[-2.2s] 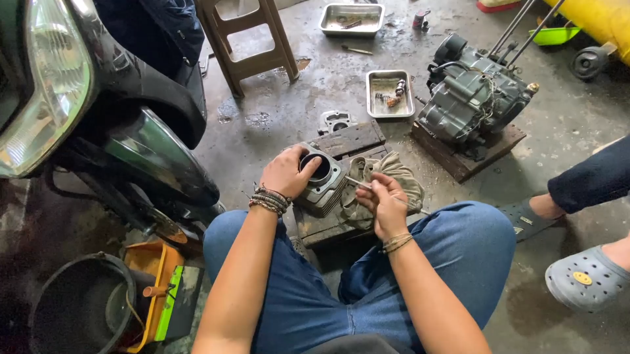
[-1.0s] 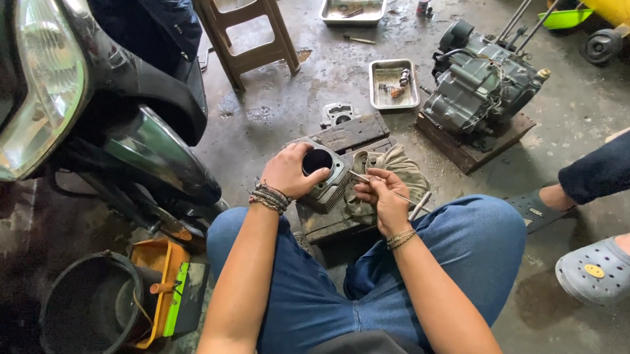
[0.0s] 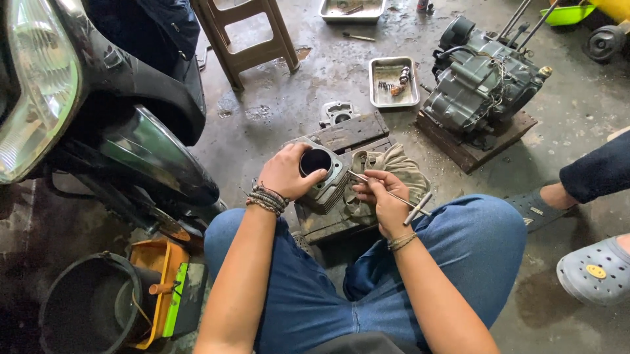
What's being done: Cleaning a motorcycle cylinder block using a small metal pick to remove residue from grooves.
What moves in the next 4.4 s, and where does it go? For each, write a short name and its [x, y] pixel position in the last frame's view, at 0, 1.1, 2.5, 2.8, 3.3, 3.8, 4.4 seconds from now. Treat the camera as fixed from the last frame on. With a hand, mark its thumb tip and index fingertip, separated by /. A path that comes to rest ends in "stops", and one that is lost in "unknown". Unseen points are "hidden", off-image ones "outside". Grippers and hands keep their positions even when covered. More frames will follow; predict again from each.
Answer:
left hand: [324, 172]/[310, 148] [330, 177]/[308, 149] [311, 148]/[301, 142] stops

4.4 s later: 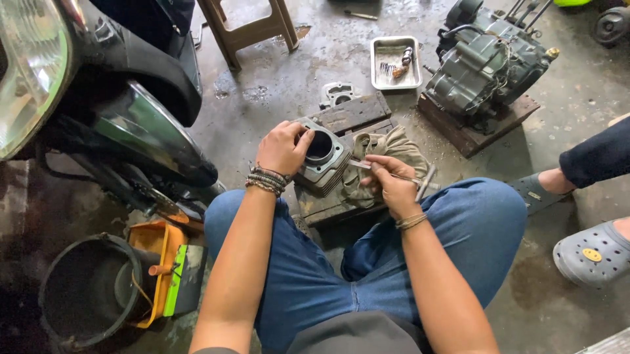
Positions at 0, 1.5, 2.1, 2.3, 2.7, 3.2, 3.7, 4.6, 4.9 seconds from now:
metal T-handle pick tool: [393, 175] [394, 177] [397, 176] [401, 176] [383, 183] [371, 192] stops
left hand: [311, 133]/[306, 134] [311, 133]/[306, 136] [315, 137]/[306, 134] [325, 152]/[308, 130] [328, 159]/[314, 129] [329, 156]/[315, 130] stops
right hand: [373, 164]/[369, 157] [378, 164]/[373, 157] [385, 160]/[373, 156] [390, 159]/[376, 154] [370, 165]/[359, 166] [363, 178]/[351, 172] stops

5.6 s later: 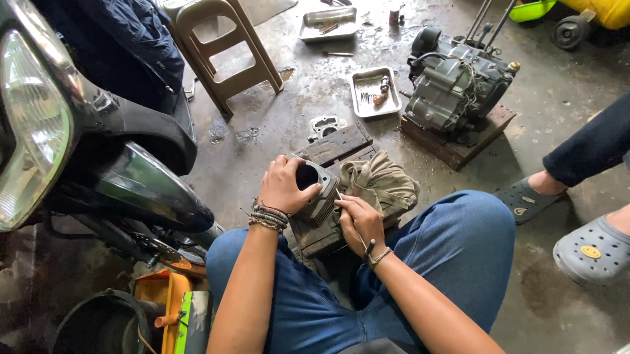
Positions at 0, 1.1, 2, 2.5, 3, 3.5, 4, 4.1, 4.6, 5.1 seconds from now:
right hand: [345, 209]/[334, 201] [351, 206]/[339, 203] [344, 218]/[332, 214] [341, 218]/[330, 215] [348, 202]/[338, 200] [343, 208]/[334, 207] stops

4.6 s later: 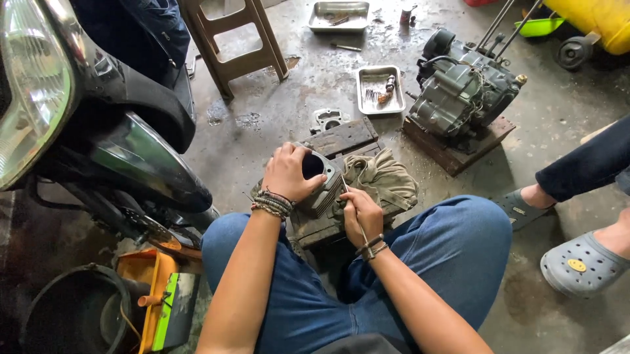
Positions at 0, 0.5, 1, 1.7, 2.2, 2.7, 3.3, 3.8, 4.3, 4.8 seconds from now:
metal T-handle pick tool: [356, 212] [354, 213] [355, 210] [352, 212] [355, 217] [382, 205] [382, 203] [381, 208] [380, 205] [380, 203]
right hand: [350, 200]/[339, 199] [349, 200]/[339, 199] [349, 195]/[340, 194] [347, 199]/[338, 198] [348, 201]/[338, 200] [363, 199]/[351, 197] [365, 198]/[352, 192] [361, 203]/[348, 203] [362, 198]/[350, 197] [360, 197]/[347, 196]

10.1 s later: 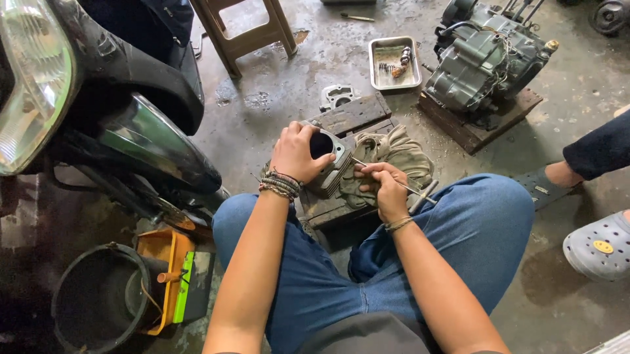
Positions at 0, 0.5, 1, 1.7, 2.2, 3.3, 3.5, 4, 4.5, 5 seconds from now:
left hand: [331, 160]/[316, 131] [332, 160]/[317, 131] [332, 159]/[318, 130] [333, 157]/[319, 126] [311, 134]/[328, 128] [324, 144]/[311, 134] stops

